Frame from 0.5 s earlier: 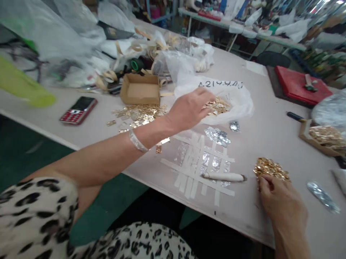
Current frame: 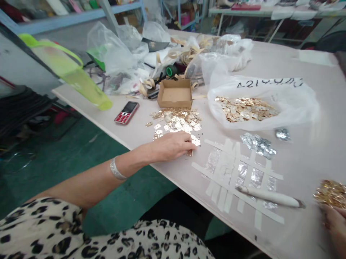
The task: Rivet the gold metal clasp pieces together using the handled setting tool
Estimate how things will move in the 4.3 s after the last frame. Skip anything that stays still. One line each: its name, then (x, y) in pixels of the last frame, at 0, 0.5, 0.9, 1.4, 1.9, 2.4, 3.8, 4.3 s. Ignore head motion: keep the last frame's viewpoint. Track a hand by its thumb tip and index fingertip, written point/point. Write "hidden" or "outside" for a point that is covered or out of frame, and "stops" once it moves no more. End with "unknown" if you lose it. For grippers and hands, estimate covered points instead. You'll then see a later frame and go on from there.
gold clasp plate: (190, 153) (189, 151) (189, 158) (188, 169) (213, 183) (228, 183) (223, 167) hidden
small gold clasp fitting: hidden hidden hidden hidden hidden (328, 219) (225, 167) hidden
left hand: (187, 149)/(192, 152) (187, 150)/(188, 153) (188, 149)/(187, 153) (187, 174)/(188, 171) (219, 188)/(216, 181) (234, 187)/(231, 180) (217, 167)/(227, 165) (218, 177)/(228, 173)

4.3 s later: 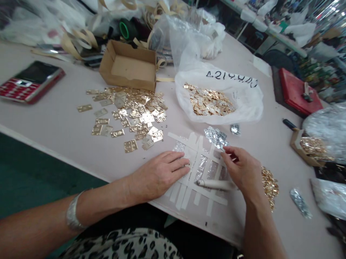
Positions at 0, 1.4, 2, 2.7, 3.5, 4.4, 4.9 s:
white-handled setting tool: (217, 185) (217, 185) (217, 185) (239, 181) (219, 168) (213, 171) (214, 167)
left hand: (179, 175)/(189, 170) (179, 174)/(186, 170) (180, 175)/(186, 171) (180, 173)/(188, 168) (180, 175)/(185, 171) (181, 175)/(184, 171) (180, 172)/(180, 172)
right hand: (223, 154)/(223, 150) (191, 161)/(188, 156) (192, 160)/(188, 160) (237, 184)/(241, 173) (240, 159)/(240, 176) (226, 157)/(227, 180) (209, 158)/(223, 184)

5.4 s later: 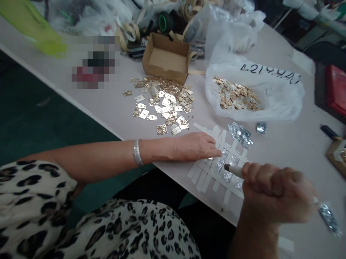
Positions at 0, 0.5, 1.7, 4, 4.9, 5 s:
white-handled setting tool: (257, 180) (255, 178) (256, 167) hidden (243, 184) (243, 184)
gold clasp plate: (162, 129) (162, 129) (162, 129) (162, 126) (203, 151) (206, 152)
right hand: (286, 171)/(284, 197) (290, 176)/(285, 197) (268, 161)/(277, 183) (221, 178)/(224, 171) (202, 159)/(202, 156) (203, 159)/(204, 155)

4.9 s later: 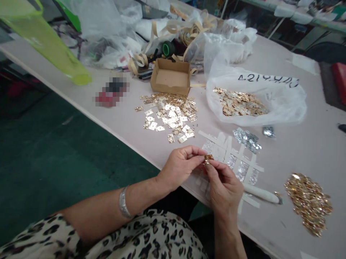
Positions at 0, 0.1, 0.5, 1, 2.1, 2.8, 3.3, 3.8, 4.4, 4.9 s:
white-handled setting tool: (258, 192) (258, 192) (258, 192) (258, 192) (258, 192) (258, 192) (258, 192) (258, 192) (254, 193) (251, 171)
left hand: (208, 157)/(207, 156) (208, 158)/(209, 158) (205, 163)/(211, 161) (206, 163)/(215, 163) (207, 168)/(213, 166) (204, 169)/(211, 167) stops
right hand: (208, 166)/(208, 163) (209, 165)/(210, 162) (214, 167)/(213, 164) (218, 168)/(217, 165) (249, 147)/(245, 140) (232, 154)/(235, 146) (213, 161)/(214, 154) (215, 156)/(207, 157) (242, 194)/(242, 183) (283, 162)/(275, 178)

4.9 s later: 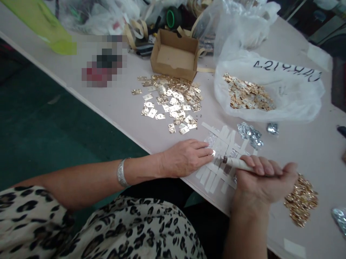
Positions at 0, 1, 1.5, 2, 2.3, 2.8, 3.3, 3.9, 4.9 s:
white-handled setting tool: (252, 168) (243, 163) (245, 164) (241, 160) (262, 169) (273, 194) (252, 169) (249, 164) (242, 164)
left hand: (206, 163)/(212, 160) (205, 163)/(209, 161) (206, 163)/(208, 162) (205, 162)/(203, 162) (212, 158)/(214, 157) (218, 171)/(211, 165) (211, 169)/(211, 166) (210, 168)/(215, 163) (209, 166)/(206, 164)
right hand: (291, 162)/(277, 177) (266, 154)/(263, 173) (255, 152)/(254, 174) (244, 145)/(251, 169) (262, 156)/(263, 178) (287, 188)/(285, 208) (279, 165)/(274, 183) (272, 160)/(270, 173) (259, 149)/(261, 176)

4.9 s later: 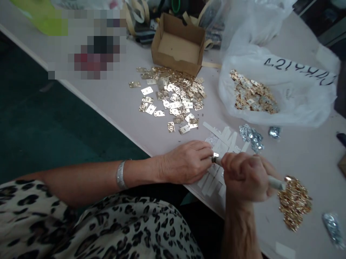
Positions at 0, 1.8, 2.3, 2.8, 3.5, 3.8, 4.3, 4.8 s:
white-handled setting tool: (246, 171) (264, 207) stops
gold clasp plate: hidden hidden hidden (191, 125) (213, 160) (219, 165) (219, 168) (224, 163)
small gold clasp fitting: hidden hidden hidden hidden (221, 179) (219, 167) (219, 169) (226, 165)
left hand: (209, 169)/(205, 166) (331, 25)/(339, 39) (184, 128)/(187, 125) (182, 128)/(185, 130) (213, 159)/(218, 153) (215, 165)/(224, 164) (216, 165)/(225, 166) (219, 161)/(232, 161)
right hand: (268, 158)/(266, 186) (270, 192)/(275, 185) unknown

